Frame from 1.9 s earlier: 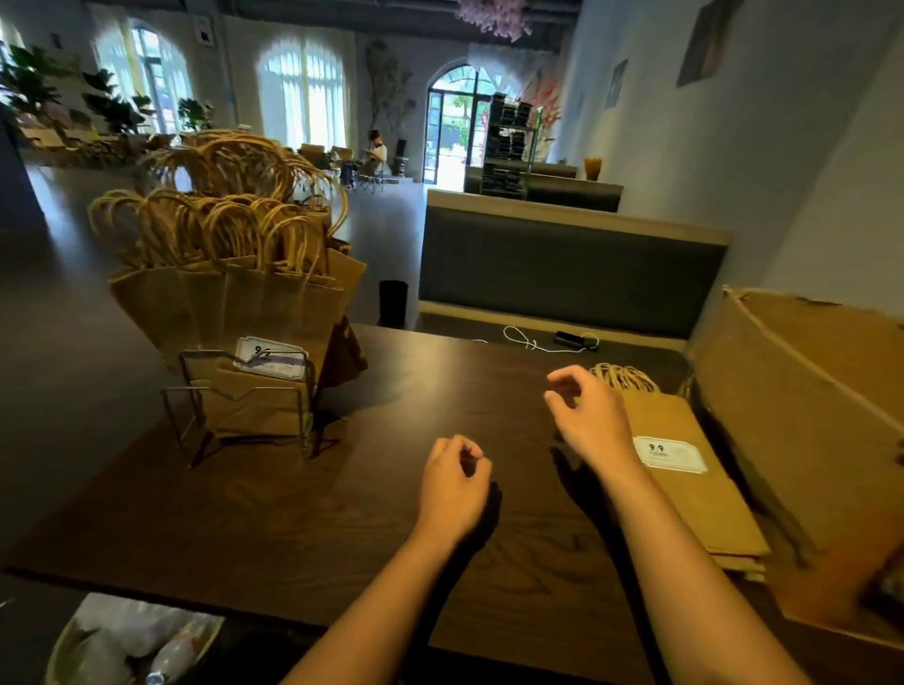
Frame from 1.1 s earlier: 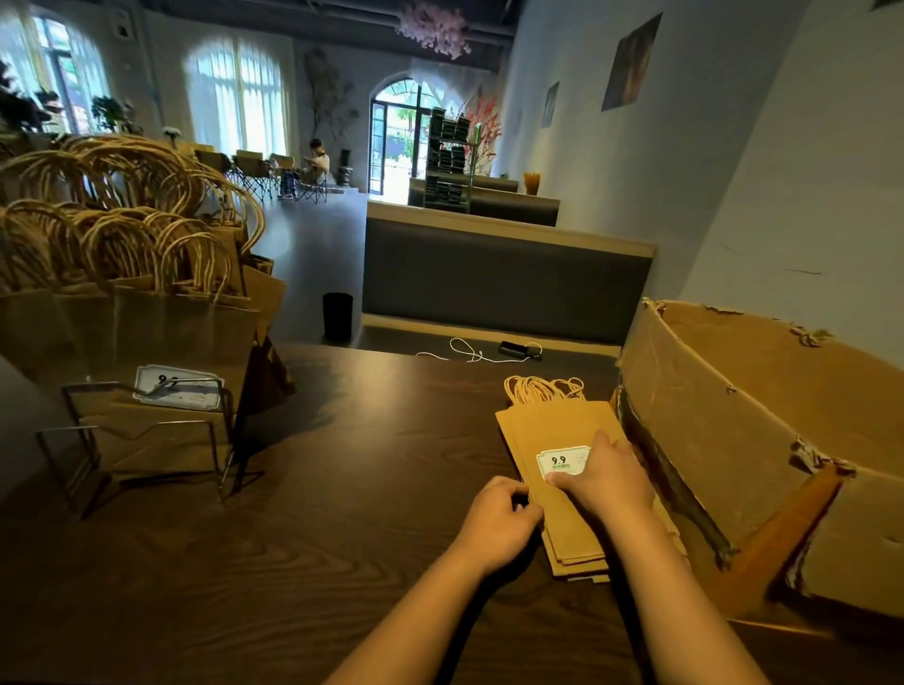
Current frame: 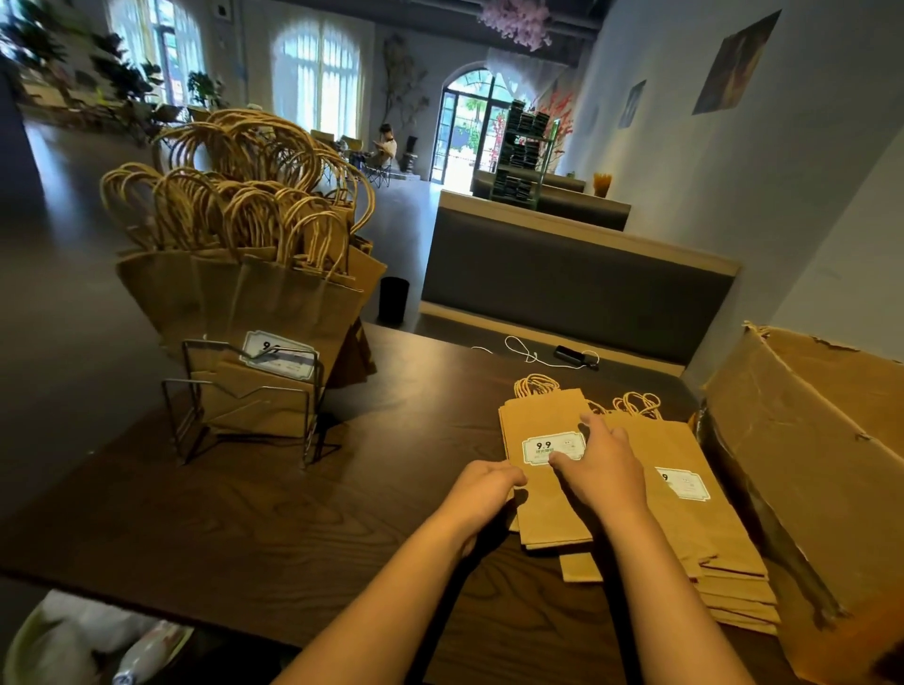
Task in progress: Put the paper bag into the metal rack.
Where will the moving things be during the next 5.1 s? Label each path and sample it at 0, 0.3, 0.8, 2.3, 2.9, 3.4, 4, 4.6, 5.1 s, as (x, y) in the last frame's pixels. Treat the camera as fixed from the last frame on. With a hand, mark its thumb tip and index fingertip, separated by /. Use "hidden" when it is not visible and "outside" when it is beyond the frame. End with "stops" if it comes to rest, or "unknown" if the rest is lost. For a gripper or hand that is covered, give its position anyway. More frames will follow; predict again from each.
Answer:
bunch of brown paper bags: (551, 466) (524, 454) (467, 323) (313, 280) (297, 258) (288, 254) (292, 281) (277, 294) (288, 302)
left hand: (522, 479)/(539, 477) (488, 466)/(488, 455) (361, 389)/(369, 368) (269, 428)/(236, 370) (258, 429)/(245, 384) (248, 427)/(242, 387) (249, 429)/(244, 386) (244, 429)/(248, 410) (249, 430)/(255, 402)
right hand: (548, 451)/(581, 413) (527, 447)/(570, 402) (445, 394)/(461, 362) (304, 334)/(305, 347) (315, 308)/(328, 287) (307, 297)/(310, 292) (300, 335)/(312, 328) (315, 339)/(315, 334) (316, 348)/(317, 331)

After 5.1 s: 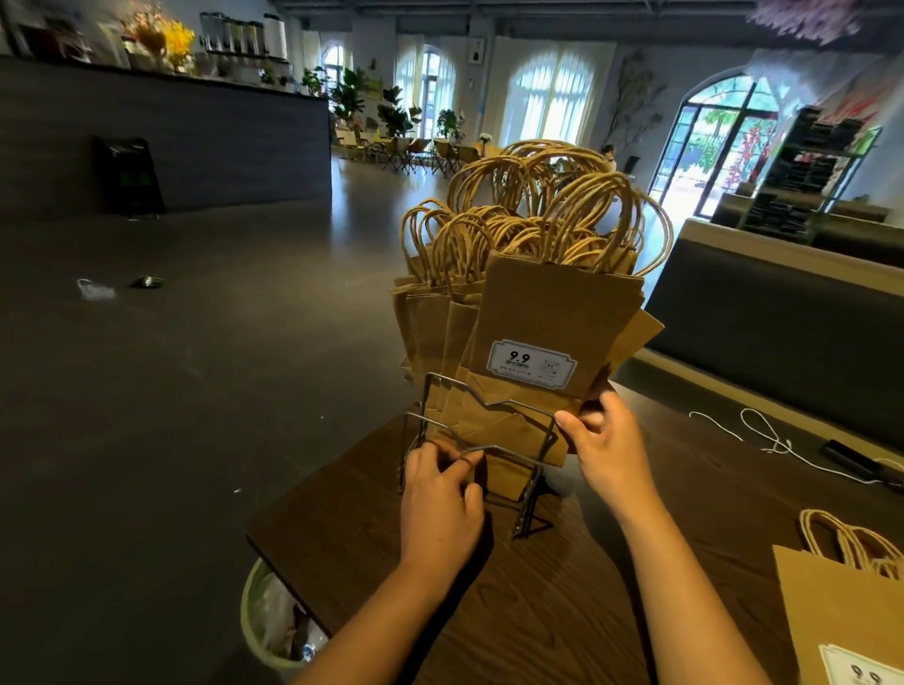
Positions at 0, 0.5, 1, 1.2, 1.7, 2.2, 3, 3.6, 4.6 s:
bunch of brown paper bags: (541, 353) (511, 362) (537, 369) (532, 374) (533, 377) (533, 383) (527, 396) (515, 413) (515, 413)
bunch of brown paper bags: (850, 633) (850, 633) (850, 633) (850, 633) (850, 633) (850, 633) (850, 633) (850, 633) outside
left hand: (469, 479)/(477, 448) (460, 471)/(459, 451) (466, 475)/(457, 441) (468, 480)/(453, 443) (472, 483)/(447, 437) (472, 483)/(441, 439) (478, 488)/(468, 438) (522, 516)/(513, 499) outside
right hand: (557, 408)/(563, 389) (555, 416)/(557, 420) (551, 437)/(549, 431) (546, 439)/(554, 446) (552, 396)/(556, 422) (552, 402)/(548, 442) (548, 427)/(550, 445) (638, 479)/(627, 461) outside

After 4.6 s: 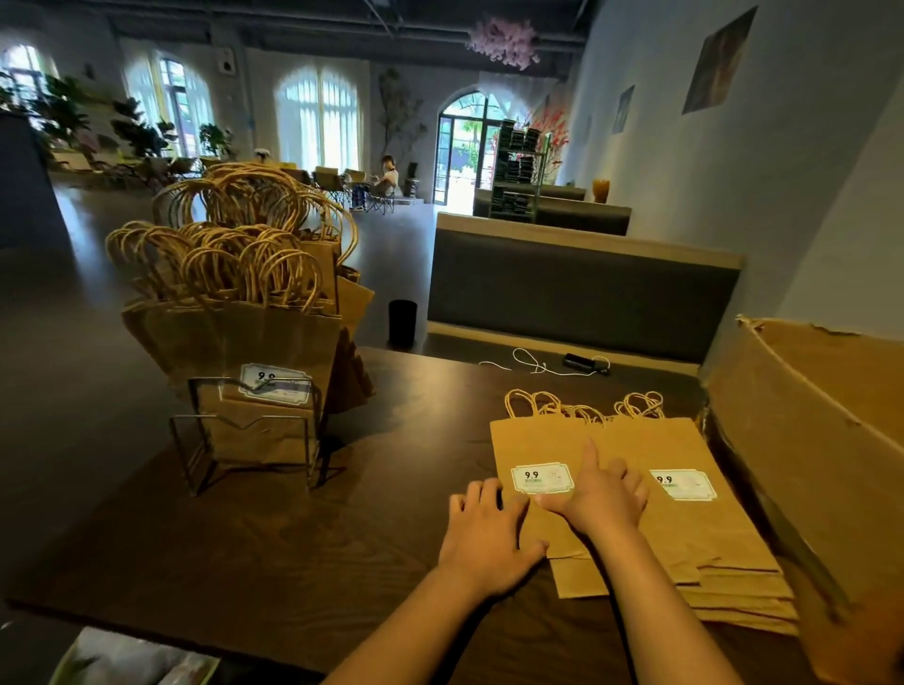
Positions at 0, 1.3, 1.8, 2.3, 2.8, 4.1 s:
bunch of brown paper bags: (548, 483) (479, 360) (374, 260) (303, 350) (305, 352) (262, 392)
left hand: (545, 538)/(527, 494) (375, 442)/(388, 420) (247, 474)/(250, 441) (240, 476)/(226, 445) (253, 475)/(212, 420) (248, 479)/(241, 446)
right hand: (532, 491)/(594, 440) (472, 391)/(482, 369) (352, 309)/(357, 287) (291, 376)/(298, 364) (304, 375)/(304, 370) (330, 437)/(322, 434)

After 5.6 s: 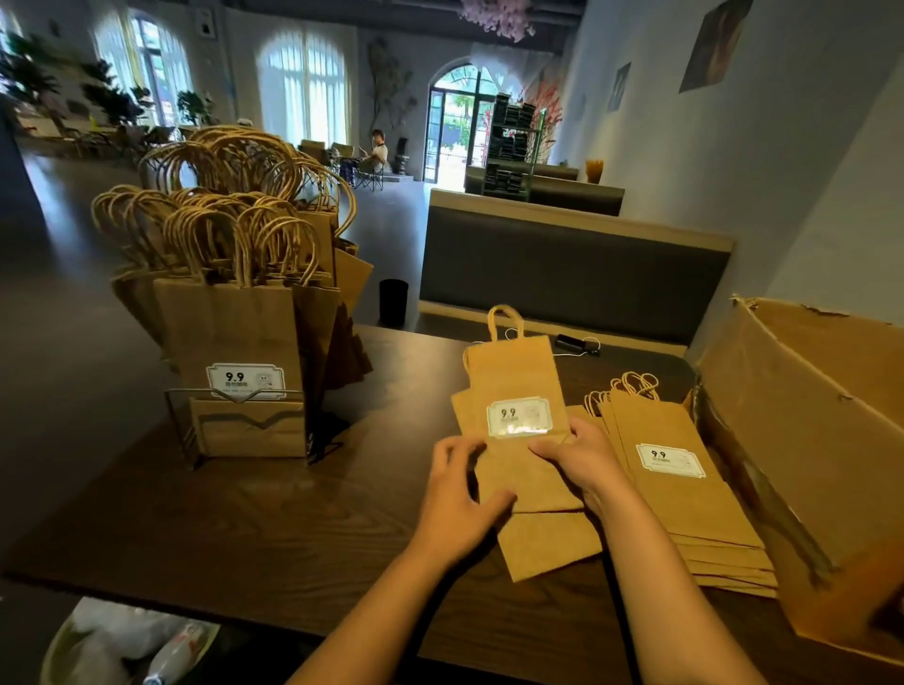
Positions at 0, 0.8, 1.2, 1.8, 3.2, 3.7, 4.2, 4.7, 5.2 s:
bunch of brown paper bags: (520, 431) (359, 235) (322, 290) (314, 287) (296, 319) (302, 357) (283, 362) (267, 367) (276, 368)
left hand: (516, 490)/(492, 442) (275, 460)/(250, 407) (237, 446)/(203, 410) (237, 444)/(177, 403) (239, 450)/(211, 412) (243, 451)/(207, 411) (231, 456)/(185, 414) (164, 349)/(148, 317) (173, 329)/(165, 335)
right hand: (530, 445)/(536, 425) (326, 298)/(338, 271) (300, 340)/(308, 318) (295, 326)/(302, 323) (282, 362)/(293, 375) (291, 401)/(295, 407) (304, 392)/(302, 391) (272, 367)/(296, 341) (296, 352)/(304, 357)

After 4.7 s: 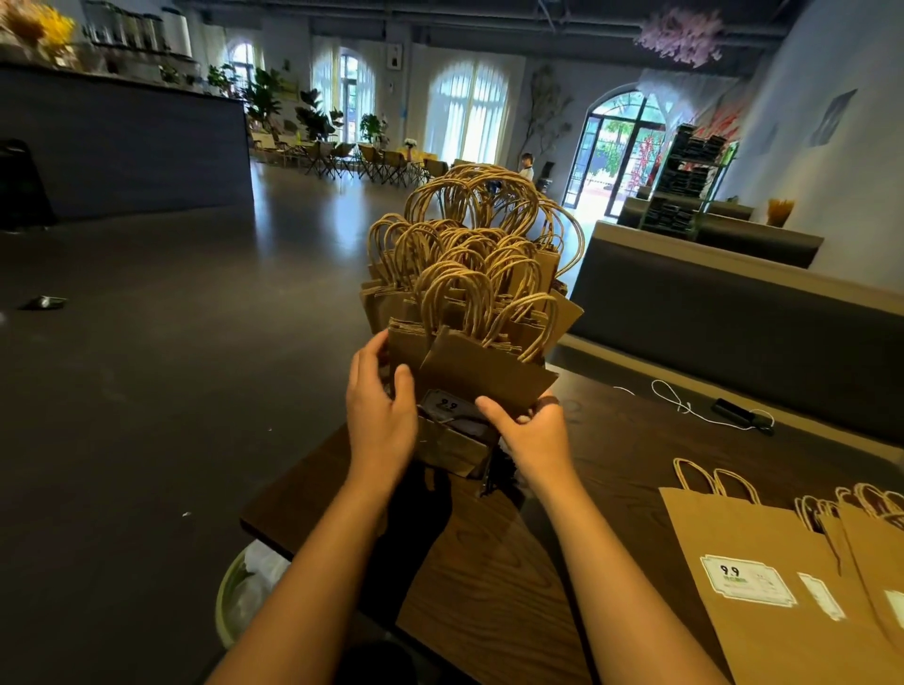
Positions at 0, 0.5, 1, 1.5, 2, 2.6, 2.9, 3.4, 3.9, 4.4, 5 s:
bunch of brown paper bags: (749, 582) (749, 582) (749, 582) (749, 582) (749, 582) (733, 587) (736, 577) (778, 478) (663, 358) (563, 323) (555, 338)
left hand: (401, 364)/(393, 333) (407, 346)/(398, 349) (392, 389)/(382, 380) (425, 416)/(421, 388) (573, 479)/(577, 460) (770, 673)/(720, 590) (765, 675)/(720, 587) (653, 526)/(656, 498) (453, 465)/(453, 440) (449, 496)/(439, 424) (460, 500)/(455, 435)
right hand: (482, 398)/(505, 375) (501, 386)/(506, 391) (494, 400)/(500, 398) (514, 414)/(521, 404) (655, 496)/(675, 474) (758, 587)/(808, 578) (738, 580)/(780, 570) (752, 505)/(768, 488) (627, 414)/(629, 406) (532, 372)/(542, 356) (527, 377)/(540, 359)

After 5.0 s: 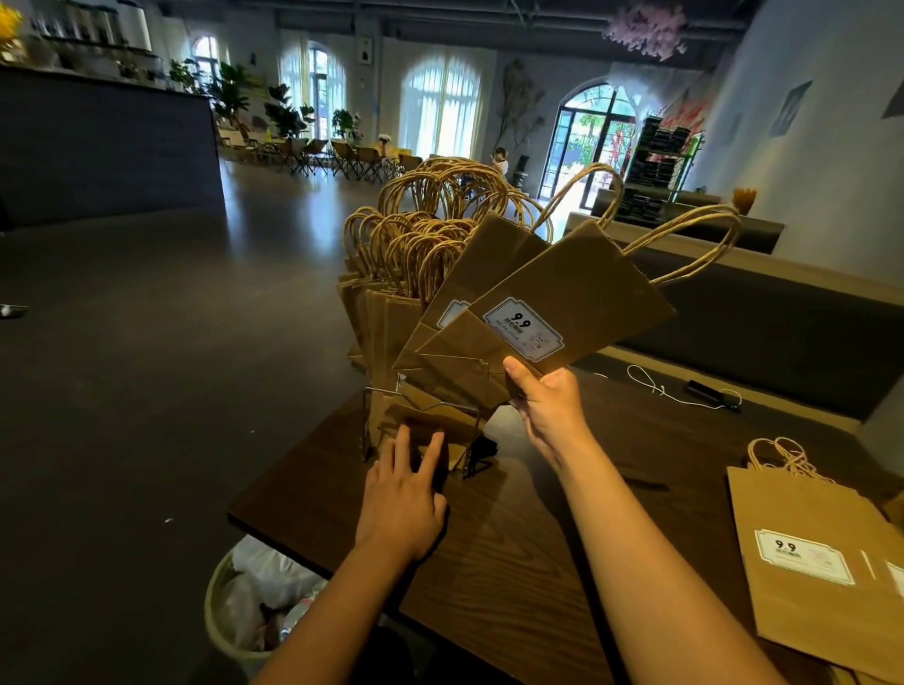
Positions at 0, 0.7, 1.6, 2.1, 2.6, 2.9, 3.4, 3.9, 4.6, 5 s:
bunch of brown paper bags: (525, 322) (495, 326) (452, 370) (455, 380) (437, 391) stops
bunch of brown paper bags: (805, 561) (805, 561) (805, 561) (805, 561) (805, 561) (805, 561) (795, 559) (734, 554) (717, 545) (715, 523)
left hand: (443, 484)/(436, 422) (444, 481)/(435, 426) (441, 487)/(432, 418) (438, 486)/(431, 418) (492, 493)/(487, 460) (585, 515)/(583, 492) (695, 575)/(675, 538) (696, 580)/(677, 542) (689, 577)/(675, 536) (683, 567)/(670, 532)
right hand: (502, 362)/(513, 345) (483, 363)/(488, 350) (476, 397)/(465, 404) (484, 405)/(477, 412) (540, 432)/(531, 426) (664, 473)/(661, 458) (783, 554)/(856, 550) (729, 553)/(791, 534) (716, 550)/(778, 540) (714, 531)/(740, 499)

